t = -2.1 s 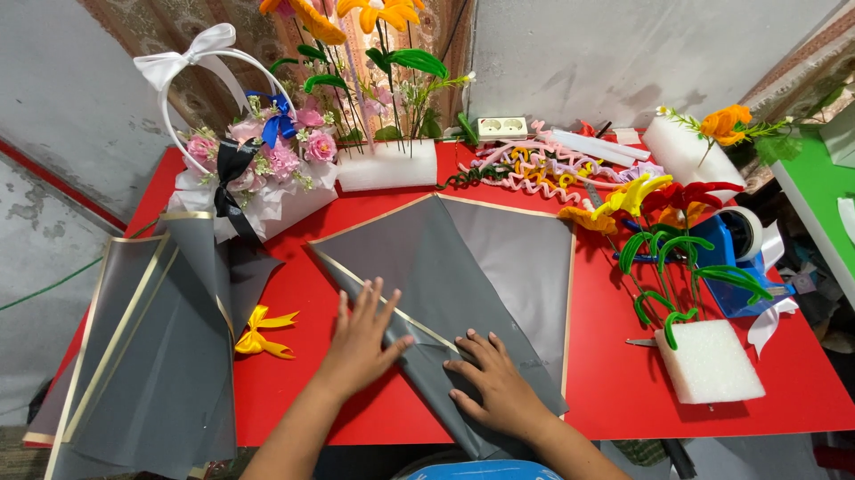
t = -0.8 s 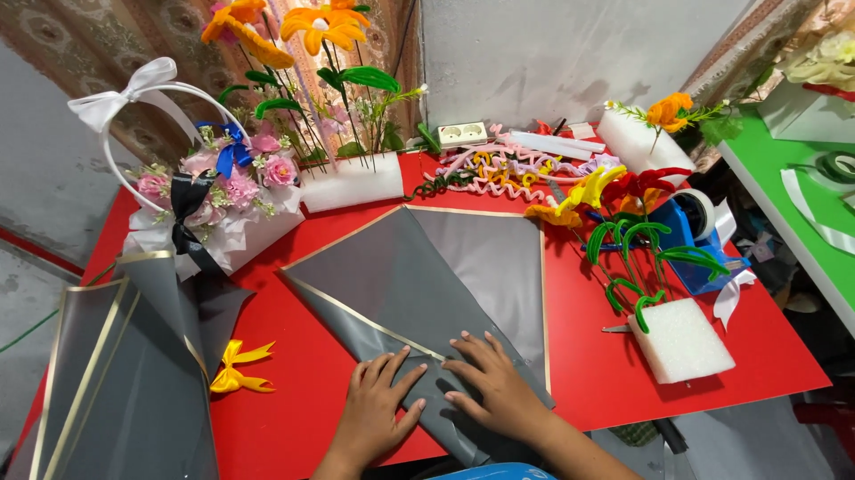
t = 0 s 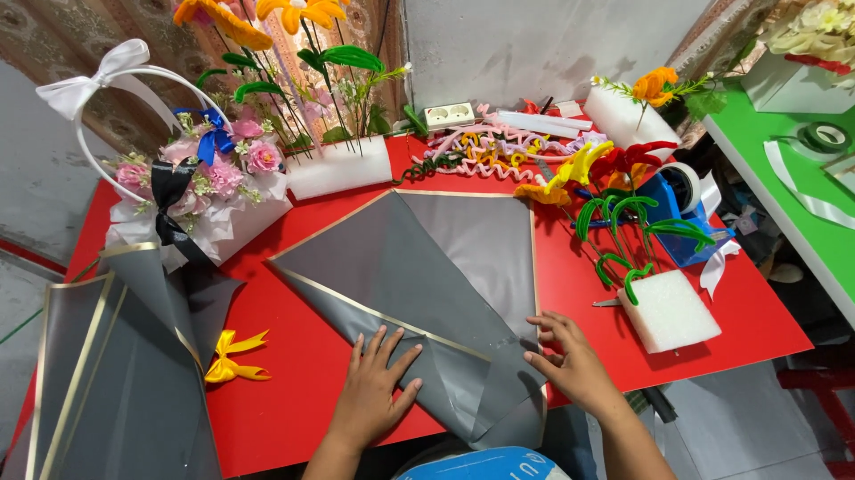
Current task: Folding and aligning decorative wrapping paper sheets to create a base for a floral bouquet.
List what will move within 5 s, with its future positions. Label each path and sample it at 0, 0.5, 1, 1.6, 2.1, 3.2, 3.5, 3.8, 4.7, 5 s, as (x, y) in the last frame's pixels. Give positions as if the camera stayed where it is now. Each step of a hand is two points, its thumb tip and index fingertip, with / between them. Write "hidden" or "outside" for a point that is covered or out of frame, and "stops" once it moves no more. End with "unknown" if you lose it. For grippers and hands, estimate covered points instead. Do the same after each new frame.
right hand: (526, 355)/(527, 322) (536, 372)/(541, 337) (554, 417)/(522, 395) (484, 373)/(471, 379) (447, 372)/(434, 372) (426, 373)/(444, 343) (439, 360)/(452, 350) (449, 364)/(444, 349) stops

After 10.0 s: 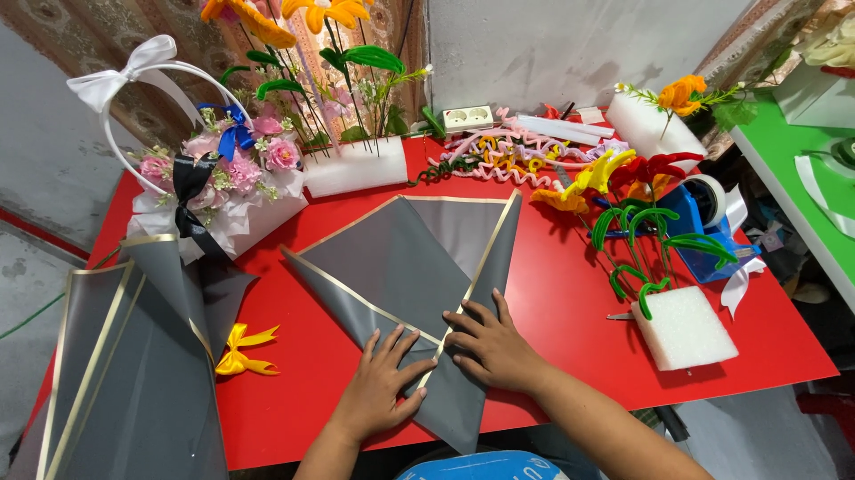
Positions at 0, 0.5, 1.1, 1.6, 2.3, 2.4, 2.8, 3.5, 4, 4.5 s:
right hand: (454, 358)/(445, 345) (455, 358)/(446, 345) (749, 259)/(747, 252) (730, 222)/(730, 227) (760, 257)/(767, 246) (756, 257)/(752, 256) (745, 260)/(758, 258) (627, 297)/(635, 274) (428, 334)/(403, 286) (429, 337)/(408, 308)

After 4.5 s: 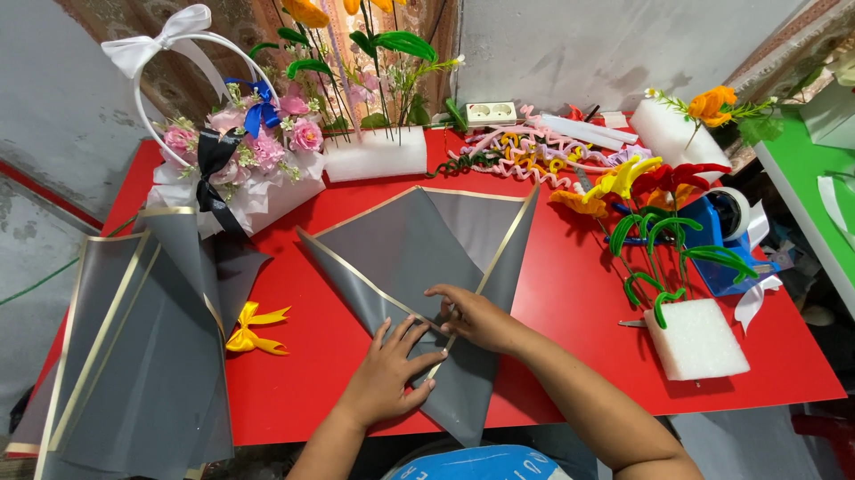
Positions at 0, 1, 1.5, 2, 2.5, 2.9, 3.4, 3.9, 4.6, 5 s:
gray gold-edged wrapping paper: (427, 289) (428, 287) (428, 287) (428, 287) (428, 286) (429, 292) (431, 275) stops
left hand: (435, 380)/(447, 356) (435, 380)/(448, 356) (435, 379)/(447, 356) (436, 380)/(447, 356) (435, 378)/(448, 354) (463, 377)/(466, 351) (491, 365)/(490, 332) (489, 345)/(487, 331) (488, 346)/(494, 325) (487, 342)/(493, 324)
right hand: (443, 328)/(424, 298) (447, 332)/(429, 302) (448, 333)/(455, 313) (458, 333)/(460, 322) (509, 314)/(511, 303) (508, 356)/(512, 323) (518, 321)/(514, 293) (619, 298)/(617, 277) (745, 236)/(748, 233) (784, 255)/(791, 246)

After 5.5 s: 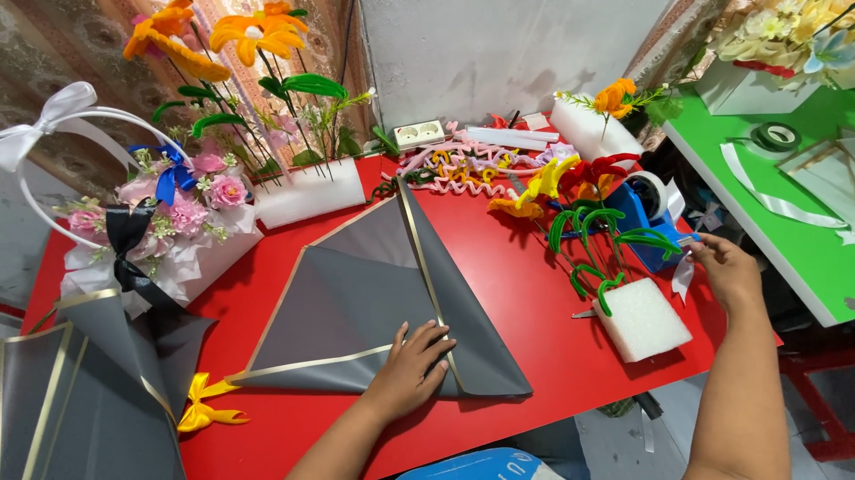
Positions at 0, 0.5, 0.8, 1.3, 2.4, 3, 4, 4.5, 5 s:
small piece of clear tape: hidden hidden hidden hidden (416, 368) (415, 367) (430, 348) (428, 351) (419, 349)
left hand: (445, 361)/(456, 344) (449, 370)/(456, 344) (448, 367)/(454, 336) (445, 363)/(452, 336) (450, 363)/(438, 319) (440, 393)/(443, 381) (436, 385)/(446, 371) (437, 387)/(452, 376) (438, 386)/(452, 375)
right hand: (693, 243)/(692, 239) (696, 246)/(694, 235) (695, 242)/(700, 237) (705, 253)/(702, 245) (451, 342)/(432, 325) (450, 343)/(431, 325) (454, 334)/(434, 301) (458, 338)/(432, 292) (448, 349)/(424, 300)

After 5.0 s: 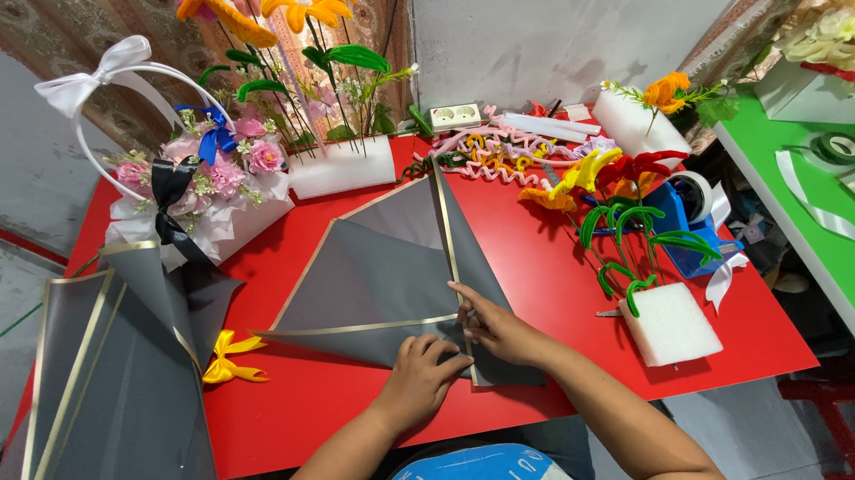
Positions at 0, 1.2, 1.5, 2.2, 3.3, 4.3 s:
gray gold-edged wrapping paper: (405, 285) (406, 285) (407, 285) (413, 306) (403, 295) (421, 298)
small piece of clear tape: (458, 319) (456, 319) (455, 343) (455, 423) stops
left hand: (455, 369)/(470, 359) (456, 369)/(471, 359) (458, 369)/(472, 359) (456, 394)/(456, 354) (417, 361)/(421, 338) (389, 335)/(348, 298)
right hand: (468, 333)/(449, 283) (489, 337)/(478, 334) (474, 331)/(460, 321) (490, 359)/(488, 330) (464, 387)/(457, 357) (531, 342)/(546, 314)

